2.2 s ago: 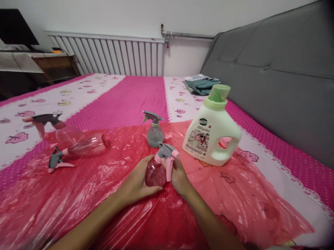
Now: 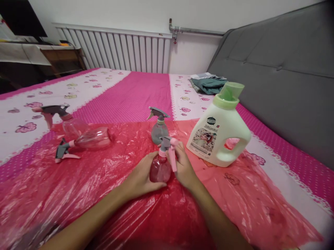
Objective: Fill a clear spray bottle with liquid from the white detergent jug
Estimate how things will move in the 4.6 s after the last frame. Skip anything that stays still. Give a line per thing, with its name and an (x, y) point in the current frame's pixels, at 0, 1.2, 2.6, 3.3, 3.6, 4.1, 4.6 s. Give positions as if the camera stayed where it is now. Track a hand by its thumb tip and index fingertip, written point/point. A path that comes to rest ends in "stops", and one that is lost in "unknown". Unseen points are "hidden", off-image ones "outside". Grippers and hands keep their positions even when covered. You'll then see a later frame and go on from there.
right hand: (166, 150)/(157, 147) (165, 152)/(157, 150) (173, 155)/(160, 149) (167, 152)/(160, 150) (166, 153)/(163, 151) (167, 152)/(164, 149) (168, 152)/(164, 148)

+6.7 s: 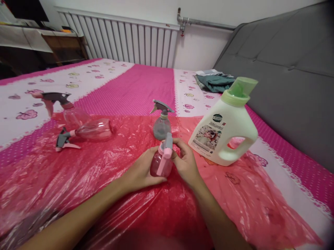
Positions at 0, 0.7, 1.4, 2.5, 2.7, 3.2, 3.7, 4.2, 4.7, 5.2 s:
right hand: (165, 149)/(163, 145) (170, 146)/(162, 144) (169, 146)/(164, 143) (174, 143)/(164, 144) (172, 145)/(164, 144) (170, 146)/(163, 142) (163, 150)/(164, 143) (159, 153)/(159, 144) stops

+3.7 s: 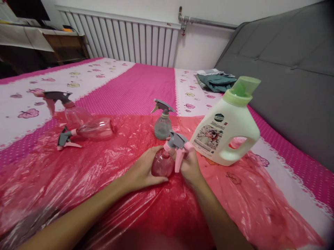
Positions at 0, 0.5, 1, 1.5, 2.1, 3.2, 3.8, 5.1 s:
right hand: (164, 150)/(165, 143) (161, 153)/(161, 144) (164, 150)/(161, 143) (163, 152)/(162, 144) (162, 153)/(162, 145) (165, 151)/(160, 144) (168, 146)/(163, 141) (168, 147)/(159, 146)

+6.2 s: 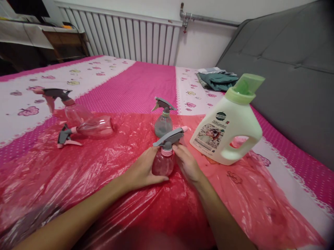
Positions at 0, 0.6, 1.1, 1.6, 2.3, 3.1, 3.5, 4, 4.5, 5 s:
right hand: (172, 144)/(160, 146) (164, 155)/(160, 148) (168, 148)/(161, 144) (172, 147)/(163, 145) (175, 142)/(163, 141) (172, 145)/(161, 144) (174, 142)/(164, 140) (173, 143)/(164, 141) (171, 144)/(163, 142) (169, 145)/(163, 143)

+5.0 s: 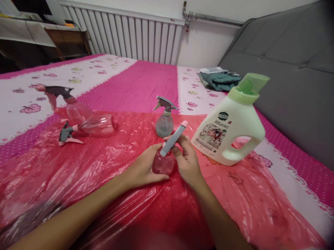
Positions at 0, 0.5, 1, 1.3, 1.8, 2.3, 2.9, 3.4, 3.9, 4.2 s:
right hand: (171, 144)/(164, 142) (170, 147)/(163, 146) (173, 144)/(162, 144) (175, 144)/(163, 143) (177, 140)/(164, 141) (170, 145)/(163, 142) (171, 144)/(164, 142) (171, 143)/(162, 144) (172, 144)/(166, 150) (171, 143)/(163, 142)

